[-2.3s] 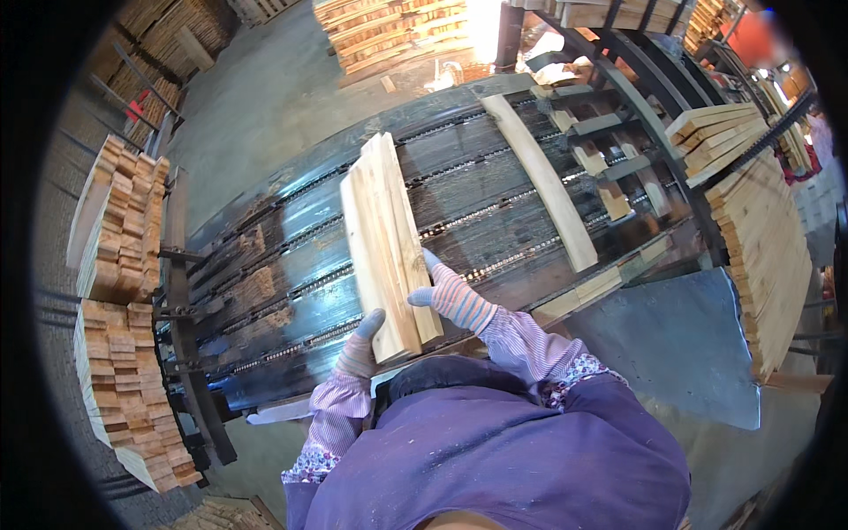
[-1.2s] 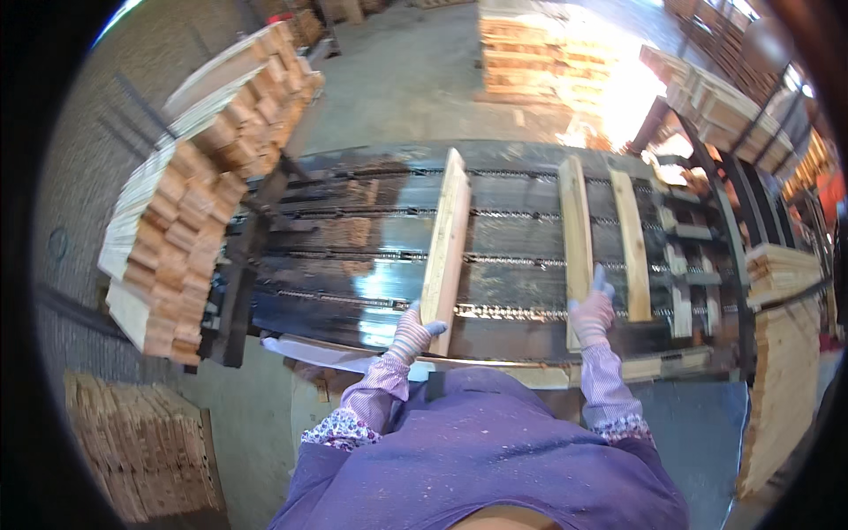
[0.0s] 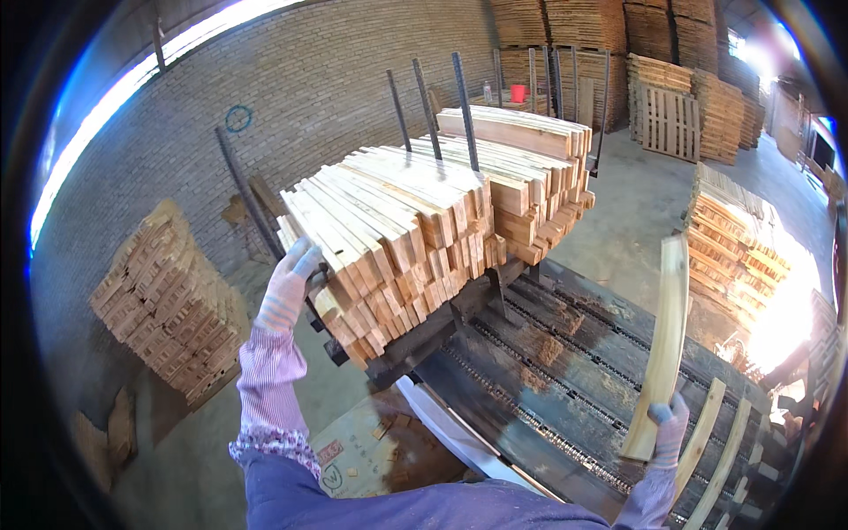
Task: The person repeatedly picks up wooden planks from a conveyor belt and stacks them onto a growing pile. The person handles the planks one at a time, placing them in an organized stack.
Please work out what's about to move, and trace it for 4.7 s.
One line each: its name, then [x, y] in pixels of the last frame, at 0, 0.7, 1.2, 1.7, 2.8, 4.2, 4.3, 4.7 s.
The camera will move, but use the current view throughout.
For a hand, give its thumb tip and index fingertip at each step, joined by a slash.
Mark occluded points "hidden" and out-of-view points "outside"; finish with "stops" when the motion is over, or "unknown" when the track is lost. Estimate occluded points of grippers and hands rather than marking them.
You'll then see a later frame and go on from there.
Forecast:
bundle of pale wooden planks: [318, 232] [333, 247] [309, 248] [299, 248] hidden hidden hidden hidden
pale plank with dark streak: [665, 347] [498, 129] [411, 126] [411, 126] hidden hidden hidden hidden
knotty yellowish wooden plank: [700, 437] [700, 437] [700, 437] [700, 437] [700, 437] [692, 435] [703, 436] [759, 455]
pinkish brown wooden plank: hidden hidden hidden hidden hidden [696, 461] [696, 461] [720, 450]
left hand: [319, 251]/[325, 240] [337, 289]/[320, 257] [318, 288]/[314, 252] [314, 286]/[310, 256] [536, 420]/[547, 376] [609, 489]/[624, 445] [623, 486]/[624, 452] [651, 502]/[659, 485]
right hand: [656, 405]/[656, 393] [548, 136]/[549, 115] [400, 191]/[384, 170] [349, 270]/[359, 247] [701, 508]/[721, 477] outside/[705, 528] outside/[701, 510] [663, 527]/[678, 497]

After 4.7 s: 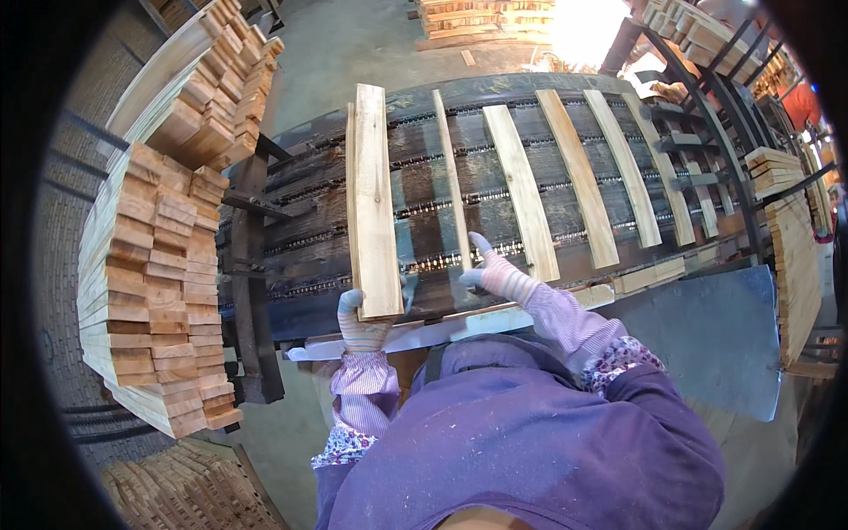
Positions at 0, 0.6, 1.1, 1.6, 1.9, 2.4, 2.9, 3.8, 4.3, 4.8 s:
knotty yellowish wooden plank: [375, 201] [452, 208] [460, 211] [484, 217] [483, 214] [497, 178] [490, 179] [590, 182] [577, 194] [550, 180]
pinkish brown wooden plank: [452, 179] [482, 206] [540, 194] [634, 178] [634, 178] [634, 178] [634, 178] [634, 178] [634, 178] hidden
cream wooden plank: [522, 192] [522, 192] [514, 184] [506, 194] [581, 141] [610, 141] [619, 163] [634, 171] [646, 147] [647, 152]
tan wooden plank: [579, 176] [579, 176] [579, 176] [579, 176] [579, 176] [529, 180] [525, 174] [613, 179] [599, 195] [569, 178]
whitish wooden plank: [625, 166] [625, 166] [625, 166] [625, 166] [625, 166] [625, 168] [633, 169] [656, 171] [665, 150] [669, 153]
left hand: [357, 293]/[386, 261] [460, 299]/[455, 256] [475, 309]/[474, 259] [518, 286]/[496, 251] [512, 292]/[487, 256] [525, 274]/[492, 225] [520, 265]/[468, 230] [587, 234]/[586, 228] [613, 244]/[568, 209] [589, 269]/[545, 224]
right hand: [462, 278]/[468, 238] [482, 294]/[481, 260] [544, 270]/[521, 222] [514, 265]/[510, 232] [579, 231]/[588, 200] [618, 202]/[606, 182] [618, 258]/[627, 216] [632, 262]/[621, 216] [632, 246]/[639, 202] [654, 216]/[636, 187]

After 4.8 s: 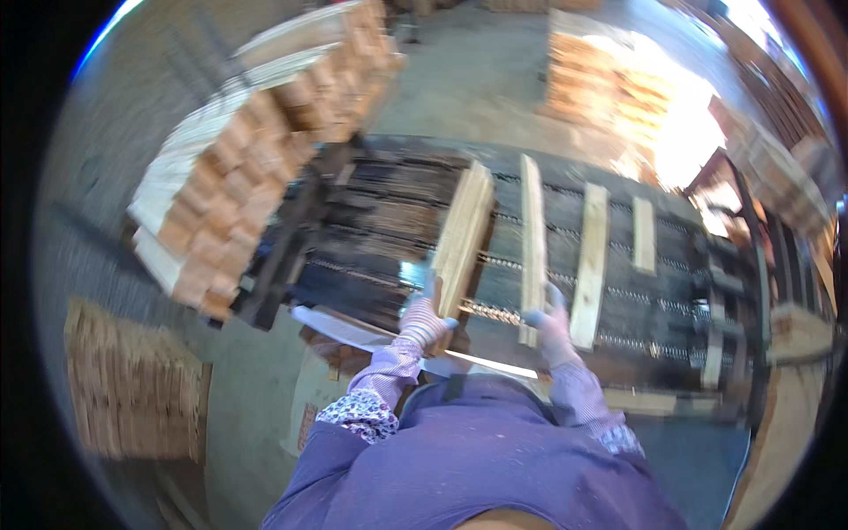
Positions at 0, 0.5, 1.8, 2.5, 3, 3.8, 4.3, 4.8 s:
knotty yellowish wooden plank: [460, 245] [196, 198] [175, 287] hidden hidden hidden hidden hidden
cream wooden plank: [533, 245] [549, 245] [247, 4] hidden hidden hidden hidden hidden
tan wooden plank: [468, 248] [207, 192] [184, 277] hidden hidden hidden hidden hidden
whitish wooden plank: [537, 248] [569, 247] [252, 7] hidden hidden hidden hidden hidden
short pale wooden plank: [644, 235] [644, 235] hidden hidden hidden [433, 144] [393, 174] [502, 137]
left hand: [451, 327]/[429, 272] [264, 310]/[147, 255] [148, 340]/[149, 329] [209, 270]/[209, 272] [252, 207]/[248, 199] [133, 297]/[139, 288] [161, 312]/[172, 290] [225, 308]/[253, 284]
right hand: [526, 311]/[541, 284] [571, 306]/[559, 287] [319, 7]/outside [478, 291]/[516, 269] [436, 371]/[460, 355] [394, 191]/[419, 179] [356, 216]/[382, 200] [428, 254]/[495, 230]

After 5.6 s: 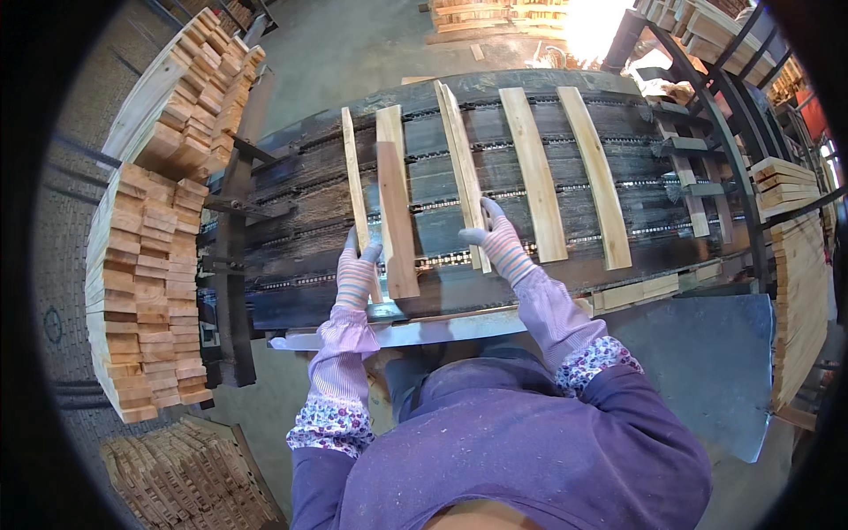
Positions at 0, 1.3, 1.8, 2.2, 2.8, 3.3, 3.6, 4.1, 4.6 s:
pinkish brown wooden plank: [396, 219] [418, 208] [500, 188] [473, 179] [487, 179] [522, 211] [502, 221] [486, 193] [517, 214]
pale wooden plank: [358, 199] [441, 201] [491, 162] [478, 170] [492, 179] [525, 214] [506, 222] [486, 194] [512, 214]
bunch of pale wooden planks: [466, 179] [520, 182] [568, 195] [597, 145] [566, 180] [550, 206] [573, 159] [568, 180] [545, 202]
pale wooden plank: hidden [636, 167] [636, 167] [615, 152] [594, 183] [582, 212] hidden hidden hidden
pale wooden plank: hidden [698, 187] [698, 187] [698, 187] [698, 187] [698, 187] [607, 179] [598, 186] [573, 208]
left hand: [380, 242]/[366, 225] [432, 287]/[459, 258] [505, 249]/[473, 207] [499, 276]/[468, 224] [494, 279]/[490, 242] [503, 260]/[522, 254] [511, 275]/[508, 267] [510, 268]/[486, 249] [513, 272]/[508, 263]
right hand: [458, 234]/[475, 201] [550, 248]/[541, 213] [571, 259]/[577, 212] [603, 227]/[617, 178] [578, 242]/[574, 195] [543, 278]/[552, 217] [573, 243]/[598, 194] [569, 241]/[584, 191] [559, 278]/[565, 224]

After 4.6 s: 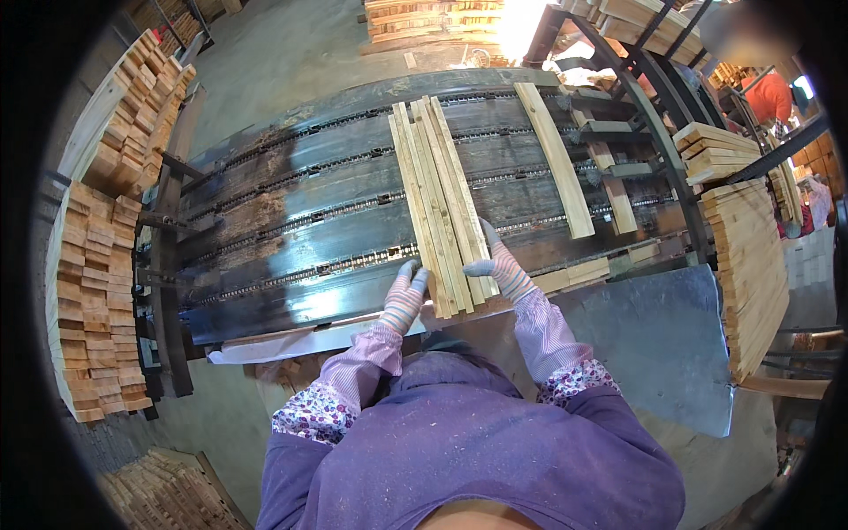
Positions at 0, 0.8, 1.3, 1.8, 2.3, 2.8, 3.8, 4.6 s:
pinkish brown wooden plank: [424, 212] [385, 234] [239, 199] hidden [54, 216] hidden hidden hidden
pale wooden plank: [416, 212] [376, 236] [229, 205] hidden [53, 223] hidden hidden hidden
bunch of pale wooden planks: [453, 199] [429, 220] [408, 160] [378, 116] [413, 78] hidden [75, 123] hidden
pale wooden plank: [464, 196] [426, 225] [409, 155] [382, 101] [411, 64] hidden [74, 117] hidden
pale knotty wooden plank: [556, 159] [556, 159] [556, 159] [556, 159] [556, 159] [556, 159] [556, 159] [258, 231]
left hand: [424, 270]/[421, 262] [379, 264]/[399, 251] [276, 259]/[210, 234] unknown
right hand: [465, 271]/[473, 218] [449, 283]/[426, 248] [439, 235]/[431, 185] [418, 182]/[403, 147] [443, 167]/[435, 120] [167, 33]/outside [112, 102]/[113, 64] [287, 269]/[302, 235]

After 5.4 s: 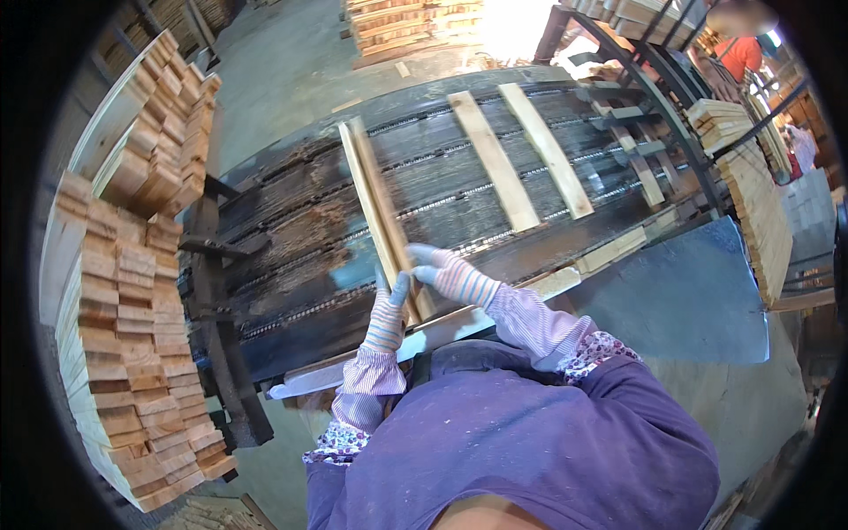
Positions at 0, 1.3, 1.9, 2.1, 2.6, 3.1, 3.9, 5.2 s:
pale knotty wooden plank: [374, 223] [463, 192] [486, 181] [487, 154] [386, 113] hidden hidden hidden
pale yellowish wooden plank: [390, 219] [481, 189] [500, 176] [500, 150] [394, 104] hidden hidden hidden
light tan wooden plank: [494, 160] [554, 168] [576, 152] [566, 132] [429, 58] hidden hidden hidden
yellowish wooden plank: hidden [650, 134] [650, 134] [650, 134] [650, 134] [650, 134] [453, 169] [505, 185]
whitish knotty wooden plank: hidden [671, 132] [671, 132] [671, 132] [671, 132] [671, 132] [671, 132] [543, 167]
left hand: [407, 277]/[396, 263] [517, 240]/[486, 221] [504, 254]/[462, 240] [504, 273]/[488, 265] [454, 326]/[441, 318] [384, 377]/[376, 372] [378, 371]/[377, 360] [475, 261]/[462, 251]
right hand: [415, 271]/[405, 256] [504, 222]/[495, 216] [512, 216]/[518, 177] [520, 228]/[524, 180] [457, 199]/[453, 118] unknown

